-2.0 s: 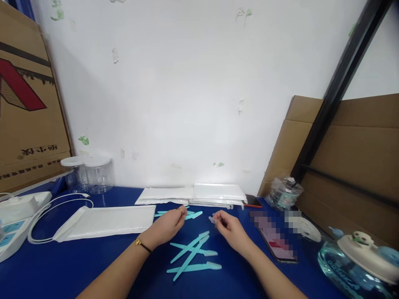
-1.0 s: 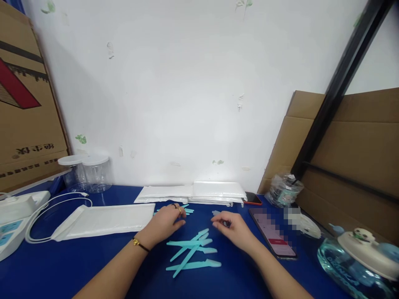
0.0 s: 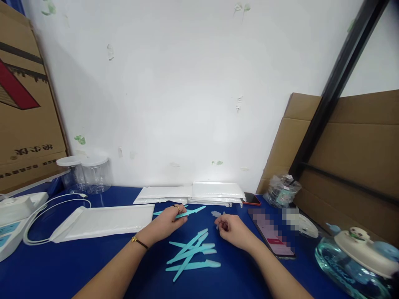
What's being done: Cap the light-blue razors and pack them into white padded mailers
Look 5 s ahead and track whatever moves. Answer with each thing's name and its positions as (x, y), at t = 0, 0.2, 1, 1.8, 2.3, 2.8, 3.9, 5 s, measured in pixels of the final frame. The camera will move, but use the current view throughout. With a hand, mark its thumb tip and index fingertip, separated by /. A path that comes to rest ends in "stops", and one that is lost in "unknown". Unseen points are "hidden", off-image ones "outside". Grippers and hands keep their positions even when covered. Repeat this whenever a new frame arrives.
light-blue razor: (185, 214) (187, 216) (190, 228) (195, 232) (195, 232) (195, 232) hidden hidden
light-blue razor: hidden hidden hidden (173, 215) (185, 219) (190, 221) (190, 233) (190, 233)
light-blue razor: hidden hidden hidden hidden hidden hidden (172, 210) (187, 218)
clear razor cap: (218, 225) (217, 225) (205, 228) (209, 238) (209, 238) hidden hidden hidden
clear razor cap: hidden hidden hidden (225, 220) (222, 217) (212, 216) (210, 236) hidden
clear razor cap: hidden hidden hidden hidden hidden hidden (217, 215) (208, 215)
left hand: (187, 216)/(186, 220) (187, 216)/(188, 226) (195, 228)/(193, 238) (174, 212)/(172, 217) (186, 215)/(184, 222) (191, 219)/(190, 225) (171, 214)/(175, 212) (189, 218)/(188, 222)
right hand: (221, 229)/(215, 228) (221, 225)/(217, 226) (207, 229)/(205, 231) (227, 219)/(226, 222) (230, 225)/(223, 224) (215, 214)/(216, 213) (220, 218)/(216, 218) (213, 219)/(211, 215)

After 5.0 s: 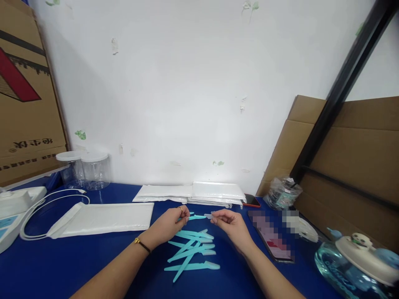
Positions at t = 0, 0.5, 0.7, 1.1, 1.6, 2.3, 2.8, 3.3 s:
light-blue razor: (190, 218) (190, 224) (189, 234) (189, 234) (189, 234) hidden hidden hidden
light-blue razor: (176, 214) (176, 214) (176, 214) (177, 217) (182, 214) (189, 221) (190, 221) (196, 232)
clear razor cap: (208, 216) (206, 224) hidden hidden hidden hidden hidden hidden
clear razor cap: hidden (214, 213) (214, 213) (213, 218) (209, 215) (205, 219) (206, 220) hidden
left hand: (189, 218)/(188, 222) (193, 224)/(191, 227) (192, 228)/(192, 226) (174, 216)/(174, 217) (182, 208)/(180, 218) (189, 214)/(186, 224) (189, 214)/(186, 224) (191, 266)/(192, 233)
right hand: (214, 219)/(212, 216) (208, 227)/(207, 224) (212, 227)/(210, 226) (219, 219)/(215, 220) (215, 216)/(212, 216) (212, 219)/(209, 217) (211, 221)/(209, 219) (208, 236)/(204, 230)

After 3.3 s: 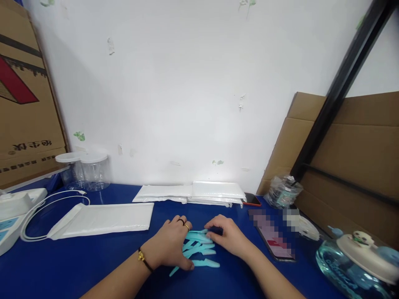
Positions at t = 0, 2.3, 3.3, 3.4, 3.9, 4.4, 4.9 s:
white padded mailer: (102, 219) (135, 199) (166, 205) (166, 207) (167, 208) (175, 199) (195, 197)
bunch of light-blue razors: (196, 248) (228, 218) (176, 183) (170, 190) (173, 191) hidden hidden
left hand: (191, 266)/(192, 233) (120, 182)/(133, 183) (156, 196)/(172, 194) (156, 197)/(172, 196) (156, 203)/(174, 210) (156, 213)/(165, 224) (169, 211)/(171, 213)
right hand: (208, 236)/(204, 230) (217, 206)/(217, 220) (159, 187)/(164, 181) (160, 193)/(163, 182) (164, 185)/(169, 182) (184, 165)/(183, 162) (210, 189)/(203, 155)

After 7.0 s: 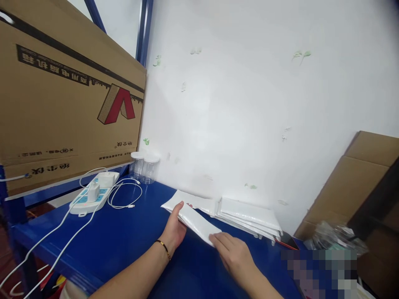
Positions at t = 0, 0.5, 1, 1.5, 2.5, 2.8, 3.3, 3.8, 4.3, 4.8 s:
white padded mailer: (193, 221) (221, 228) (223, 214) (203, 189) (155, 208) (155, 205) stops
bunch of light-blue razors: hidden hidden (231, 251) (219, 245) (214, 248) (214, 251) (222, 256) (227, 267) stops
light-blue razor: hidden hidden hidden hidden hidden hidden (201, 240) (219, 233) (211, 227) (216, 229)
light-blue razor: hidden hidden hidden hidden hidden hidden hidden hidden (212, 254) (217, 237)
left hand: (184, 203)/(186, 203) (217, 201)/(211, 193) (223, 189)/(214, 180) (209, 169)/(202, 162) (175, 231)/(181, 205) (186, 219)/(190, 206) (201, 244)/(198, 241) (218, 234)/(219, 235) (212, 230)/(213, 227) (217, 231)/(215, 235)
right hand: (219, 245)/(209, 237) (226, 280)/(231, 231) (222, 261)/(223, 235) (223, 258)/(221, 239) (222, 258)/(219, 241) (222, 262)/(217, 243) (227, 270)/(220, 252) (231, 241)/(230, 242) (232, 249)/(232, 248) (234, 247)/(240, 250)

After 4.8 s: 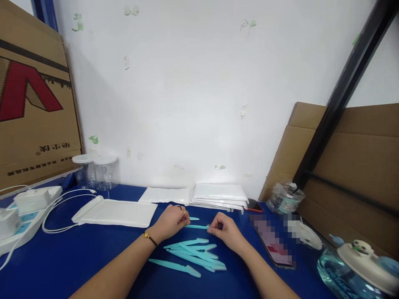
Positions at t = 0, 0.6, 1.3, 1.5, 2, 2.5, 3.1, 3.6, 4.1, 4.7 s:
light-blue razor: (191, 226) (183, 217) hidden hidden hidden hidden hidden hidden hidden hidden
light-blue razor: (186, 243) (186, 243) (182, 218) hidden hidden hidden hidden hidden hidden hidden
light-blue razor: hidden hidden (193, 249) (191, 248) (190, 222) (179, 221) hidden hidden hidden hidden
light-blue razor: hidden hidden hidden hidden (198, 254) (199, 253) (193, 227) (180, 222) hidden hidden
light-blue razor: hidden hidden hidden hidden hidden hidden (194, 250) (194, 250) (192, 233) hidden
light-blue razor: hidden hidden hidden hidden hidden hidden (199, 268) (199, 268) (199, 268) (194, 251)
left hand: (190, 221)/(188, 225) (182, 220)/(183, 215) (179, 218)/(180, 213) (189, 230)/(188, 228) (185, 222)/(184, 224) (192, 254)/(191, 247) (186, 225)/(182, 225) (180, 224)/(178, 219) (189, 230)/(187, 232) (196, 232)/(194, 235)
right hand: (207, 230)/(213, 231) (207, 232)/(209, 231) (212, 228)/(214, 228) (209, 251)/(211, 246) (216, 232)/(213, 235) (214, 233)/(213, 237) (210, 235)/(217, 246) (211, 243)/(215, 238) (209, 241)/(212, 240) (214, 260)/(215, 255)

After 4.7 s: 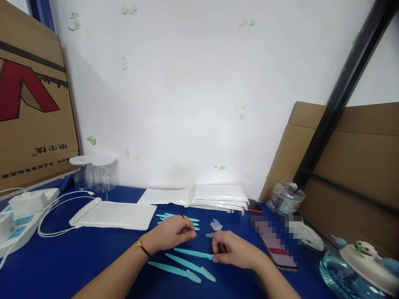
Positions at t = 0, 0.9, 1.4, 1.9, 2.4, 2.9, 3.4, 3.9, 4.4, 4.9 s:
light-blue razor: (190, 266) (184, 268) (182, 222) hidden hidden hidden hidden hidden hidden hidden
light-blue razor: (175, 270) (175, 270) (175, 270) (188, 262) (187, 234) (191, 226) (191, 225) (193, 225) (187, 260) (187, 268)
clear razor cap: hidden hidden hidden hidden hidden (220, 240) (215, 226) (210, 226) (206, 254) (208, 264)
left hand: (196, 234)/(194, 237) (191, 265)/(192, 254) (180, 226)/(180, 223) (184, 266)/(188, 266) (187, 237)/(186, 239) (193, 226)/(192, 236) (195, 225)/(188, 235) (194, 227)/(192, 233) (197, 251)/(195, 249) (179, 225)/(178, 228)
right hand: (215, 263)/(216, 257) (208, 271)/(208, 263) (219, 227)/(221, 227) (213, 235)/(213, 241) (220, 229)/(221, 235) (224, 242)/(223, 242) (217, 226)/(218, 229) (214, 227)/(212, 228) (208, 252)/(211, 252) (216, 239)/(214, 240)

